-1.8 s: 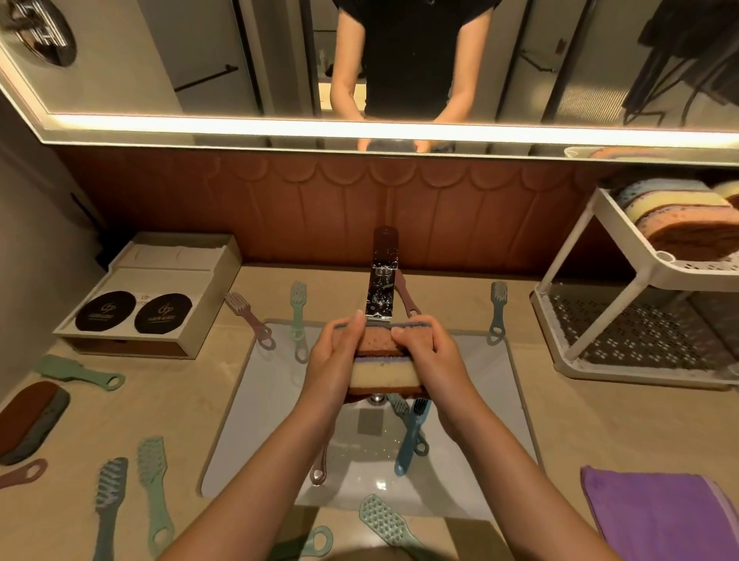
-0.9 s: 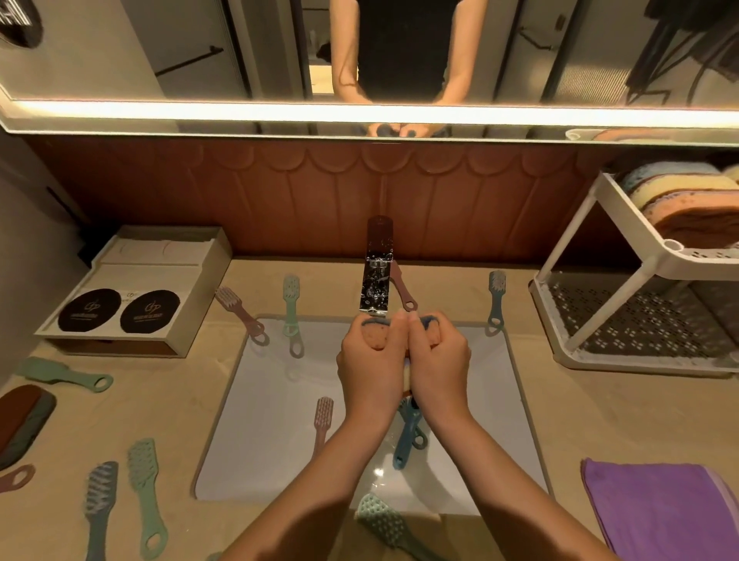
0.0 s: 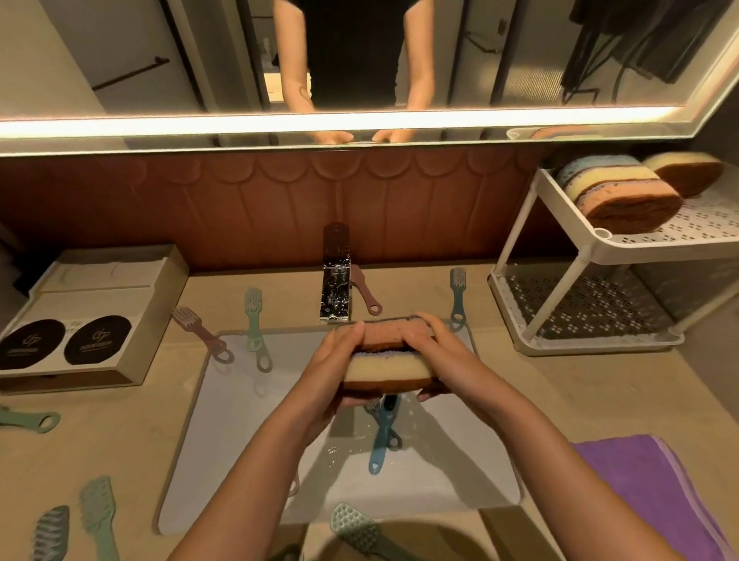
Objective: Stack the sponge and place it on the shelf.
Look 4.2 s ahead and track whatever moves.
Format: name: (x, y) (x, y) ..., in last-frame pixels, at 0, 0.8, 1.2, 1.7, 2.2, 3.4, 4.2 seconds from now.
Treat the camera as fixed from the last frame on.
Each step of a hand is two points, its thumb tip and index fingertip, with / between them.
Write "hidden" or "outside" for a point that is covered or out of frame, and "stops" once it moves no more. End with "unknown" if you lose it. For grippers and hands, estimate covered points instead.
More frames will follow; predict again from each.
stack of orange and yellow sponges: (387, 357) (530, 279) (684, 197) outside outside (701, 195) (714, 191)
left hand: (365, 324)/(375, 326) (516, 251)/(502, 244) (675, 167)/(643, 164) (717, 160)/(671, 172) (677, 191)/(665, 167) (717, 190)/(685, 162) (735, 159)/(702, 164)
right hand: (403, 325)/(399, 317) (588, 267)/(557, 245) outside/(712, 165) outside outside outside/(717, 189) outside/(725, 156)

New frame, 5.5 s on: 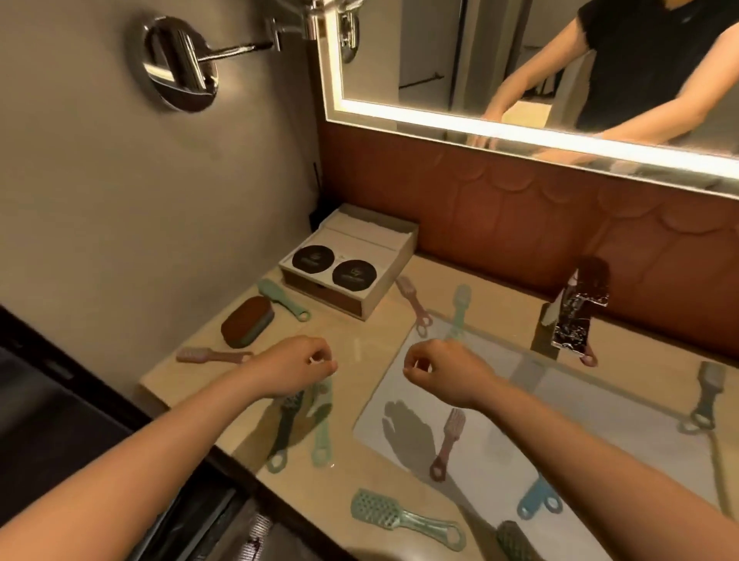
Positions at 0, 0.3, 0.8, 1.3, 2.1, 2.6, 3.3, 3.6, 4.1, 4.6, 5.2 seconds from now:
blue and brown sponge: (247, 320) (247, 320) (247, 320) (262, 303) (515, 369) (665, 428) (704, 398) (674, 402) (719, 397) outside outside
left hand: (338, 363)/(333, 363) (268, 361)/(259, 354) (247, 340)/(218, 315) (268, 306)/(254, 308) (519, 406)/(512, 340) (699, 399)/(674, 420) (723, 342)/(708, 411) (671, 353)/(675, 401) outside/(720, 389) outside outside
right hand: (404, 367)/(404, 373) (339, 364)/(340, 355) (307, 339)/(313, 333) (332, 341)/(333, 338) (552, 360)/(540, 351) (723, 411)/(713, 397) (728, 352)/(718, 388) (697, 368)/(693, 398) outside outside outside

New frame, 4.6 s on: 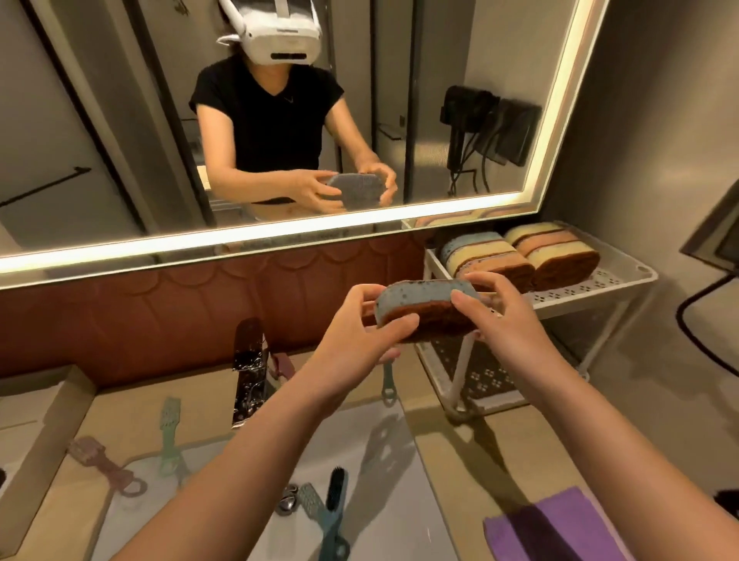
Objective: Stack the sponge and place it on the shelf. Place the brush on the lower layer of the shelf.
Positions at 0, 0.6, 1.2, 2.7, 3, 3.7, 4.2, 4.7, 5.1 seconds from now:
blue and brown sponge: (427, 309) (528, 281) (519, 288) hidden hidden hidden (513, 288) stops
green brush: outside outside outside outside outside outside outside (373, 472) (398, 447)
green brush: outside outside outside outside outside outside outside (504, 442) (499, 384)
left hand: (416, 315)/(400, 292) (522, 273)/(508, 244) (505, 286)/(499, 261) outside outside outside outside/(235, 548) (336, 426)/(341, 428) (358, 412)/(361, 410)
right hand: (452, 289)/(460, 269) (555, 255)/(557, 257) (536, 268)/(541, 270) outside outside outside (398, 525)/(390, 519) (496, 416)/(497, 405) (482, 380)/(478, 377)

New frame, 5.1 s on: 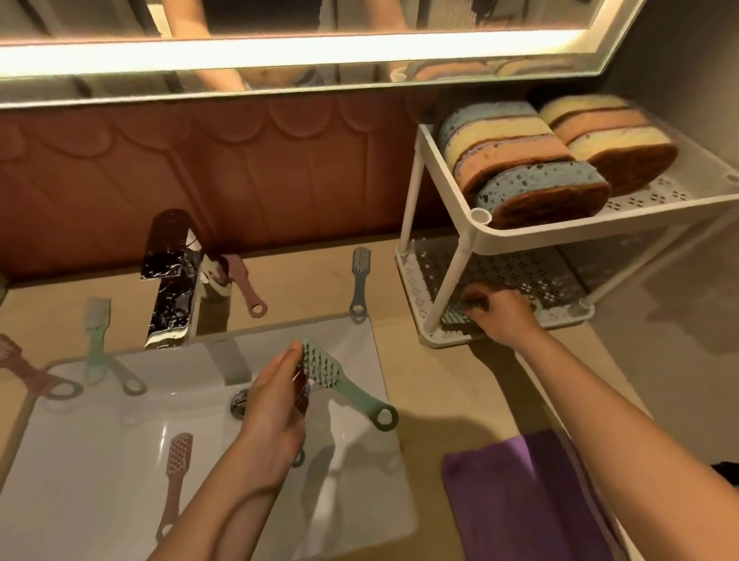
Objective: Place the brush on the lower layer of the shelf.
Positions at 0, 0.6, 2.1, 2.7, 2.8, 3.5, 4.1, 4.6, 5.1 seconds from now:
green brush: (348, 386) (385, 388) (474, 307) (465, 314) stops
green brush: (485, 316) (472, 327) stops
pink brush: (245, 286) (245, 286) (245, 286) (245, 286) (245, 286) (245, 286) (245, 286) (249, 283) (268, 286)
left hand: (303, 342)/(309, 338) (334, 347)/(344, 348) (456, 289)/(448, 281) (454, 289)/(447, 283) (455, 288)/(447, 280) (354, 324)/(357, 330) (261, 291)/(245, 299) (260, 288)/(245, 299) (272, 289)/(269, 295)
right hand: (466, 308)/(461, 303) (450, 320)/(446, 320) (460, 300)/(455, 293) (455, 311)/(445, 296) (455, 312)/(448, 291) (391, 355)/(385, 365) (350, 282)/(366, 282) (361, 279)/(373, 277) (376, 293)/(382, 274)

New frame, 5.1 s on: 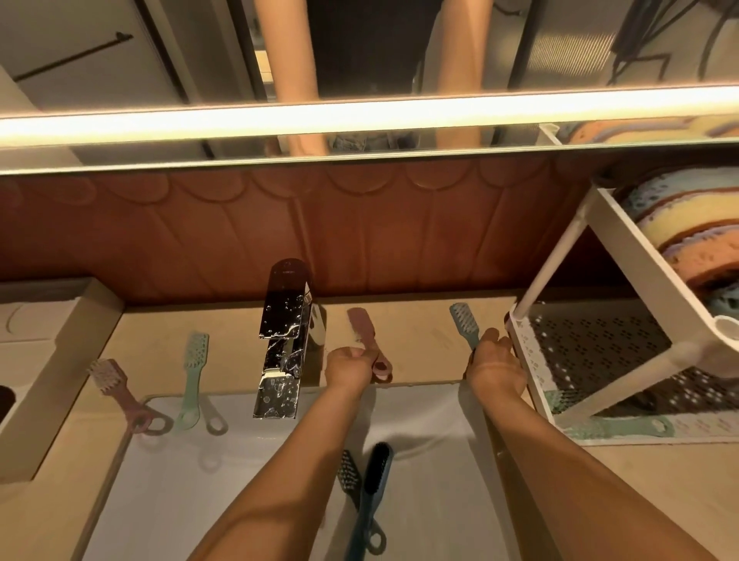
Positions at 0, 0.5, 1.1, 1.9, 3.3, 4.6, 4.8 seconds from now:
pink brush: (369, 344) (373, 399) (340, 537) outside (480, 452) (603, 528) (650, 531)
gray-blue brush: (473, 340) (470, 368) (445, 520) outside (593, 376) (659, 404) (659, 404)
left hand: (374, 348)/(372, 355) (375, 421)/(376, 404) (342, 560)/outside outside (476, 430)/(505, 438) (605, 505)/(610, 541) (638, 512)/(644, 531)
right hand: (485, 362)/(491, 339) (490, 382)/(491, 369) (445, 536)/(440, 539) outside (592, 378)/(588, 364) (608, 487)/(611, 451) (642, 476)/(653, 446)

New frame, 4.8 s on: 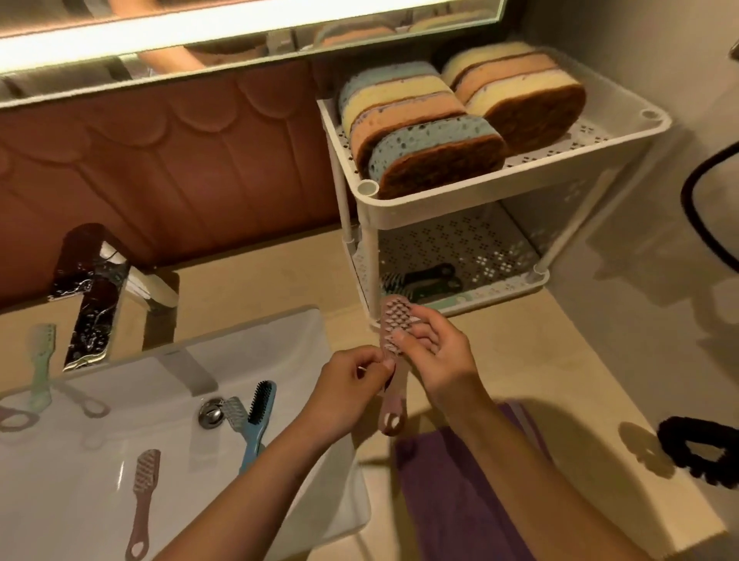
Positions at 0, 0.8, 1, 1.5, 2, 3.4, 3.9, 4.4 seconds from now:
pink brush: (395, 364) (429, 247) (414, 252) (405, 261) (409, 260) hidden hidden hidden
left hand: (392, 355)/(400, 368) (384, 261)/(381, 267) (388, 261)/(380, 270) (386, 264)/(381, 270) (385, 264)/(377, 251) (100, 497)/(108, 508) (141, 475)/(130, 467) (153, 467)/(129, 467)
right hand: (391, 328)/(400, 304) (410, 247)/(416, 236) (394, 245)/(399, 234) (383, 260)/(383, 254) (417, 276)/(406, 272) (191, 461)/(192, 463) (220, 425)/(232, 410) (230, 418)/(235, 405)

